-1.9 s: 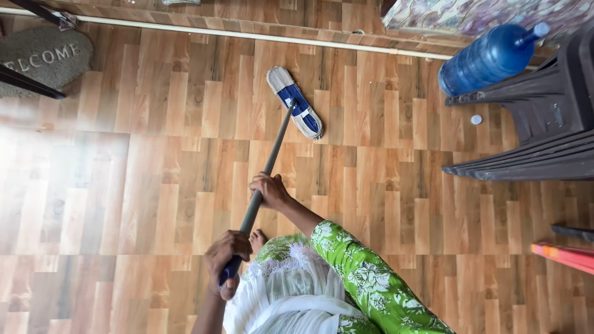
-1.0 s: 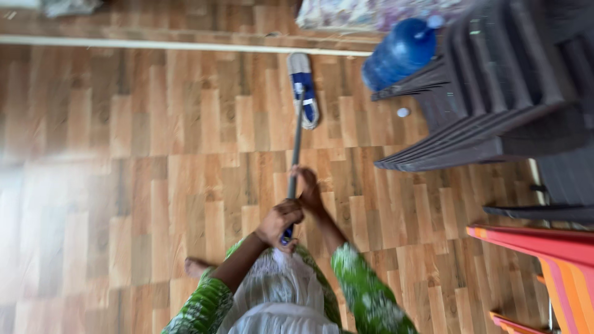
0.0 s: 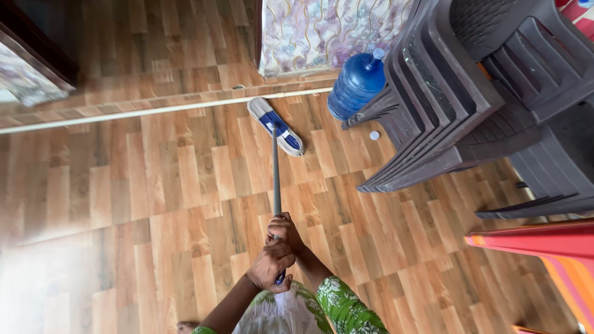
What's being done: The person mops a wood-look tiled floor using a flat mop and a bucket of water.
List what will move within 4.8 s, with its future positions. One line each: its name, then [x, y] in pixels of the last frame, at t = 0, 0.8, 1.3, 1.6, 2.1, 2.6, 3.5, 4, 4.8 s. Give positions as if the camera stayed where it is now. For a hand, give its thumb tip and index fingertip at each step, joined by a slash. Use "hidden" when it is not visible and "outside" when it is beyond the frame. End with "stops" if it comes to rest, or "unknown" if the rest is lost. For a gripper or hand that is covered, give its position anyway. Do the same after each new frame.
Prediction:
blue flat mop with grey handle: [276, 176] [269, 182] [267, 179] [265, 196] [245, 218] [256, 177] [275, 168] [287, 175] [296, 188]
left hand: [289, 277]/[290, 261] [265, 271]/[272, 262] [267, 269]/[268, 255] [265, 274]/[266, 266] [263, 323]/[257, 315] [287, 269]/[290, 258] [319, 259]/[310, 250] [317, 265]/[313, 256] [345, 278]/[339, 266]
right hand: [266, 237]/[274, 237] [256, 245]/[248, 237] [255, 232]/[262, 230] [250, 240]/[257, 236] [241, 279]/[249, 274] [266, 243]/[272, 238] [282, 230]/[288, 227] [290, 237]/[294, 232] [301, 248]/[308, 243]

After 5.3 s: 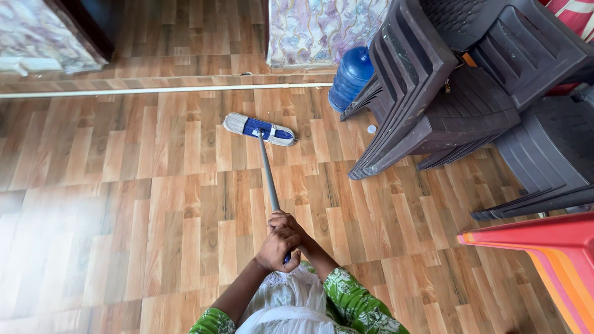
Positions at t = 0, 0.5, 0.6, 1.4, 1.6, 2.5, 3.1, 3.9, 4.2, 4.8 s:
blue flat mop with grey handle: [269, 176] [268, 199] [269, 196] [278, 195] [280, 194] [274, 171] [263, 166] [200, 176] [179, 158] [177, 144]
left hand: [296, 254]/[297, 243] [312, 283]/[307, 274] [311, 283]/[302, 275] [335, 283]/[322, 275] [337, 282]/[325, 274] [333, 238]/[326, 232] [324, 239]/[316, 223] [281, 217]/[267, 212] [245, 195]/[234, 189] [252, 172]/[243, 179]
right hand: [269, 231]/[278, 227] [275, 253]/[283, 249] [278, 256]/[284, 253] [282, 256]/[291, 253] [281, 256]/[291, 253] [292, 225]/[297, 221] [283, 219]/[285, 212] [240, 217]/[242, 211] [217, 192]/[220, 189] [218, 183]/[223, 175]

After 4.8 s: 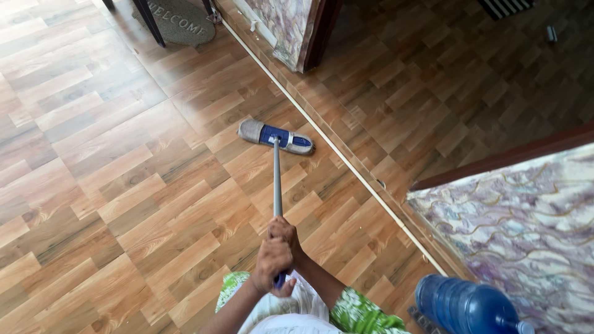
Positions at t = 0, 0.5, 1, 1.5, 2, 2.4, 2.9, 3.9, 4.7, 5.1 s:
blue flat mop with grey handle: [278, 186] [282, 145] [269, 149] [234, 199] [230, 228] outside [111, 332] [59, 223] outside outside
left hand: [295, 278]/[284, 271] [301, 221]/[296, 215] [287, 222]/[281, 219] [268, 267]/[255, 270] [252, 303]/[250, 302] outside outside [173, 250]/[165, 254] [78, 185]/[79, 191] [62, 139]/[52, 140]
right hand: [267, 237]/[276, 237] [274, 192]/[282, 192] [261, 199]/[270, 198] [233, 236]/[245, 237] [228, 271]/[233, 267] outside outside [139, 270]/[139, 267] [90, 224]/[93, 223] [50, 179]/[54, 180]

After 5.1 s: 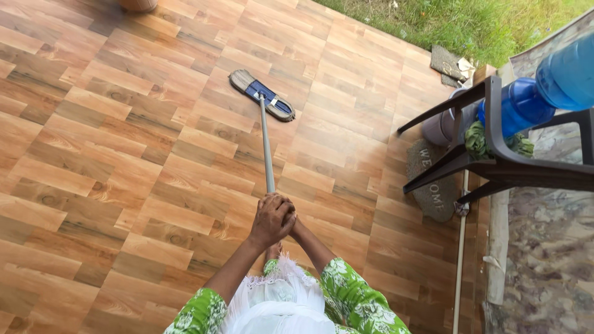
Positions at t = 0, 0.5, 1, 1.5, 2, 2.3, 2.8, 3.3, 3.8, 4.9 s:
blue flat mop with grey handle: [266, 148] [264, 133] [242, 60] [246, 31] [258, 25] [258, 19] [254, 30] [258, 5] outside [270, 19]
left hand: [296, 215]/[293, 208] [312, 210]/[306, 202] [284, 105]/[280, 98] [284, 74]/[284, 68] [277, 63]/[271, 56] [277, 39]/[276, 37] [272, 81]/[270, 76] [268, 36]/[268, 34] [290, 35]/[289, 36] [301, 31]/[291, 48]
right hand: [260, 205]/[261, 206] [263, 201]/[263, 201] [248, 123]/[248, 123] [272, 88]/[268, 85] [246, 92]/[250, 86] [265, 85]/[262, 79] [242, 103]/[244, 97] [246, 89]/[246, 85] [272, 63]/[273, 57] [268, 74]/[275, 77]

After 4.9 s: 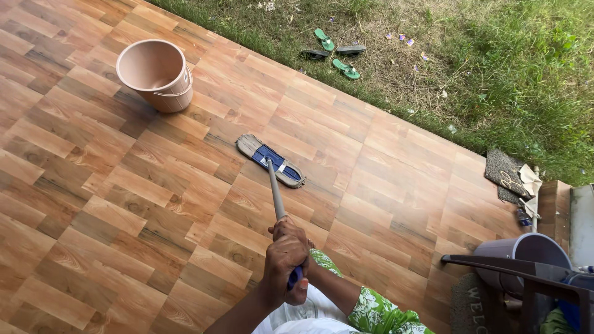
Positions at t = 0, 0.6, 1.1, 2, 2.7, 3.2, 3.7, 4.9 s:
blue flat mop with grey handle: [277, 195] [249, 100] [246, 119] [38, 162] outside outside outside outside
left hand: [310, 277]/[297, 269] [281, 169]/[273, 158] [284, 187]/[274, 184] [64, 267]/[57, 256] outside outside outside outside
right hand: [271, 236]/[279, 241] [258, 156]/[258, 154] [260, 183]/[260, 175] [55, 225]/[64, 222] [33, 322]/[32, 313] outside outside outside

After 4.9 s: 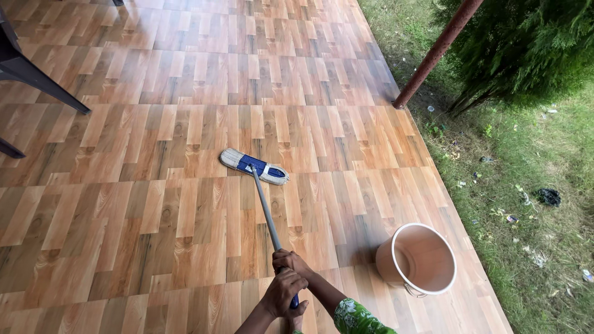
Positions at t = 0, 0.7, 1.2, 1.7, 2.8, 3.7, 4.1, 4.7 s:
blue flat mop with grey handle: [266, 213] [272, 201] [275, 210] [271, 196] [265, 248] [260, 240] [260, 231] [272, 235]
left hand: [308, 303]/[304, 285] [319, 293]/[318, 281] [311, 281]/[310, 277] [308, 274]/[304, 267] [296, 330]/[291, 322] outside/[288, 329] [283, 331]/[280, 318] outside/[291, 329]
right hand: [276, 270]/[280, 268] [286, 270]/[290, 268] [284, 268]/[286, 264] [278, 257]/[282, 253] [268, 309]/[271, 299] [259, 297]/[264, 296] [258, 295]/[261, 293] [270, 293]/[273, 295]

